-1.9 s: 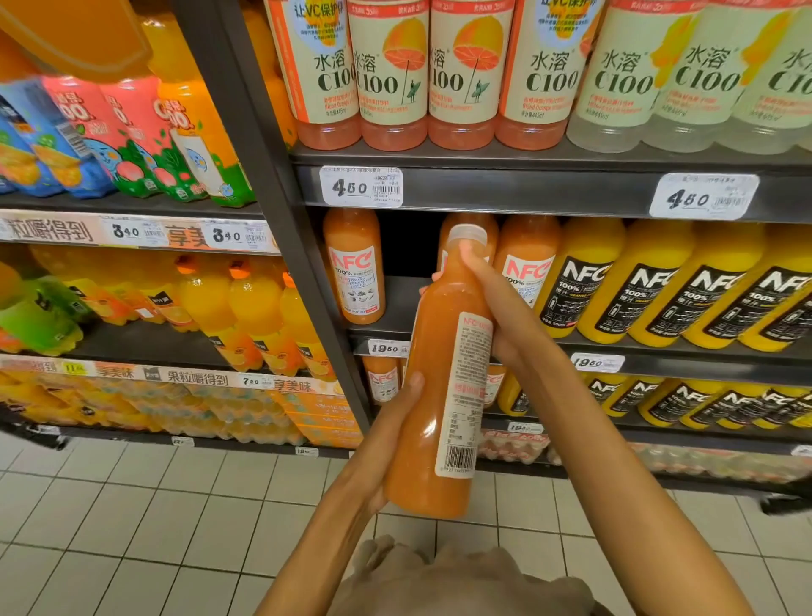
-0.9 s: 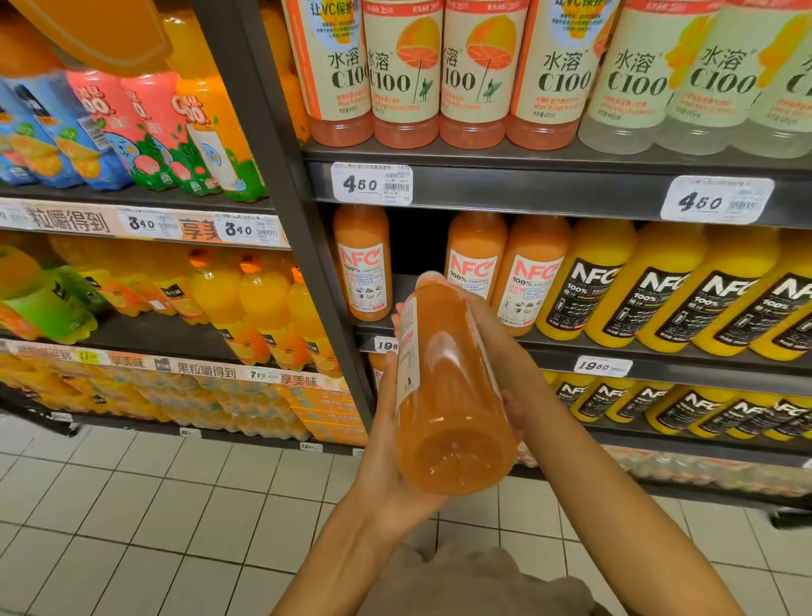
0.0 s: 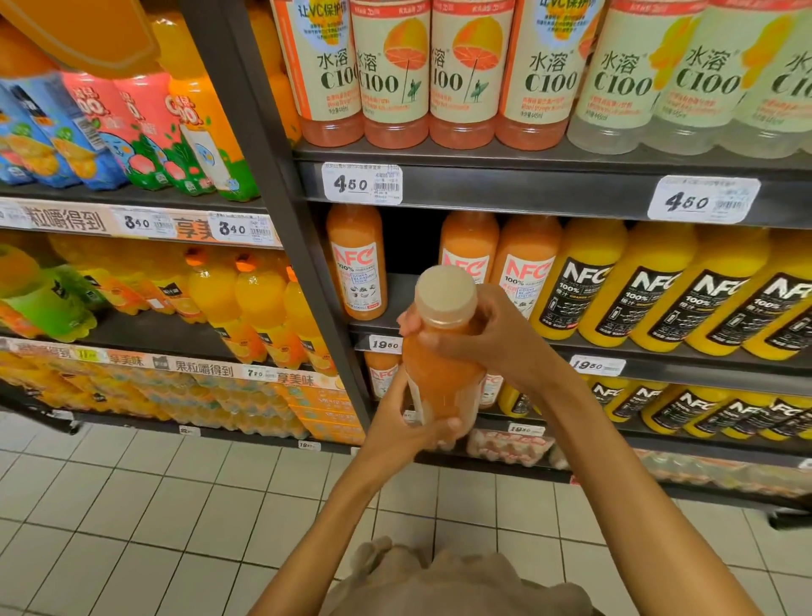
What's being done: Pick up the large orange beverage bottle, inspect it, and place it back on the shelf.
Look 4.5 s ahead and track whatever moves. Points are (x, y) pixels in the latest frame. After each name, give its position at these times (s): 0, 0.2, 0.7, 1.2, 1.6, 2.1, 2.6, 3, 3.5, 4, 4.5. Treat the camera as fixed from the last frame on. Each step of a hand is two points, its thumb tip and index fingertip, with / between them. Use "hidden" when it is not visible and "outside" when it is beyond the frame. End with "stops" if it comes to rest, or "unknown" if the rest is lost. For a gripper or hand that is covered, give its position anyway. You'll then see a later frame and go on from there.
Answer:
large orange NFC juice bottle: (444, 362) (466, 351) (562, 389) (529, 359) (424, 345) (381, 273) (385, 251) (386, 251) (378, 239) (367, 223) (367, 223)
large orange NFC juice bottle: (358, 263) (358, 263) (358, 263) (358, 263) (358, 263) (358, 263) (358, 263) (358, 263) (358, 263) (355, 274) (385, 318)
left hand: (467, 419)/(433, 356) (491, 407)/(426, 331) (524, 453)/(495, 394) (498, 426)/(459, 372) (444, 402)/(409, 361) (429, 330)/(393, 294) (418, 319)/(392, 300) (414, 308)/(396, 306) (391, 326)/(365, 305) (391, 357)/(367, 319) (412, 383)/(371, 352)
right hand: (419, 334)/(408, 306) (435, 319)/(427, 284) (501, 269)/(461, 284) (474, 273)/(463, 257) (416, 280)/(422, 265) (405, 235)/(417, 236) (403, 223)/(409, 222) (405, 236)/(427, 230) unknown

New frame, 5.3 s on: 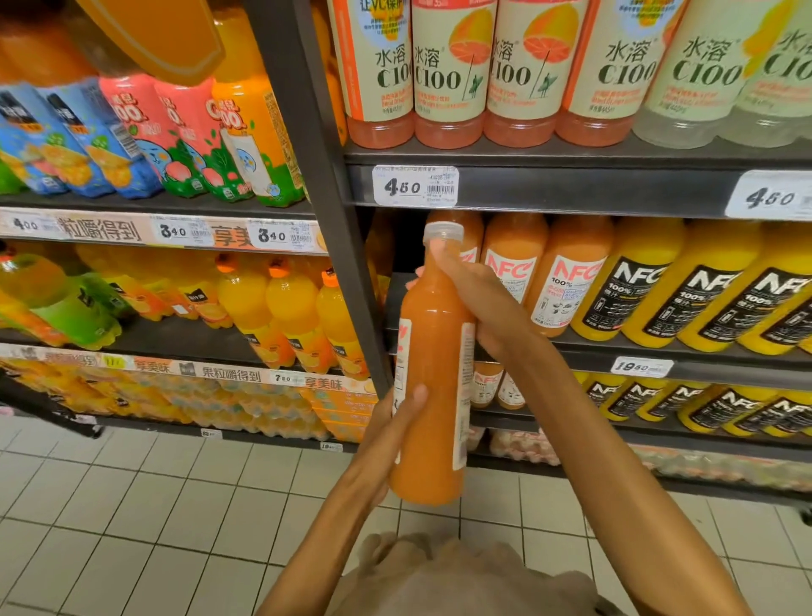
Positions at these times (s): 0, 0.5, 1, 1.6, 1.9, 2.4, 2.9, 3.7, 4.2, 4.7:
large orange NFC juice bottle: (433, 368) (448, 375) (453, 379) (438, 333) (446, 306) (445, 319) (445, 340) (443, 375) (430, 346) (412, 294)
left hand: (432, 399)/(439, 371) (416, 358)/(455, 363) (452, 408)/(472, 389) (464, 402)/(421, 332) (466, 392)/(428, 302) (459, 371)/(436, 326) (417, 342)/(451, 340) (455, 380)/(455, 366) (448, 353)/(429, 341) (433, 321)/(385, 312)
right hand: (431, 243)/(418, 258) (447, 250)/(423, 272) (437, 271)/(418, 285) (417, 286)/(414, 254) (432, 268)/(421, 231) (433, 216)/(438, 213) (441, 225)/(425, 236) (441, 260)/(436, 265) (407, 244)/(404, 256) (406, 217)/(417, 216)

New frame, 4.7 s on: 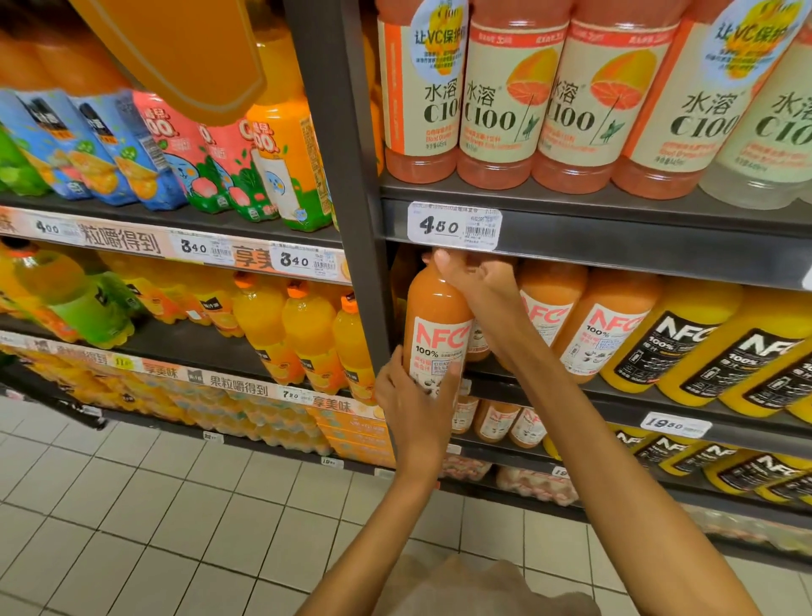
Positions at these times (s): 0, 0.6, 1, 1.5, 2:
large orange NFC juice bottle: (436, 333) (426, 319) (428, 312) (427, 311) (424, 304)
left hand: (456, 362)/(405, 346) (443, 368)/(434, 354) (444, 361)/(429, 350) (438, 369)/(410, 345) (436, 366)/(408, 333)
right hand: (438, 255)/(450, 255) (415, 263)/(425, 251) (420, 271)/(444, 238) (426, 260)/(448, 238) (447, 269)/(461, 279)

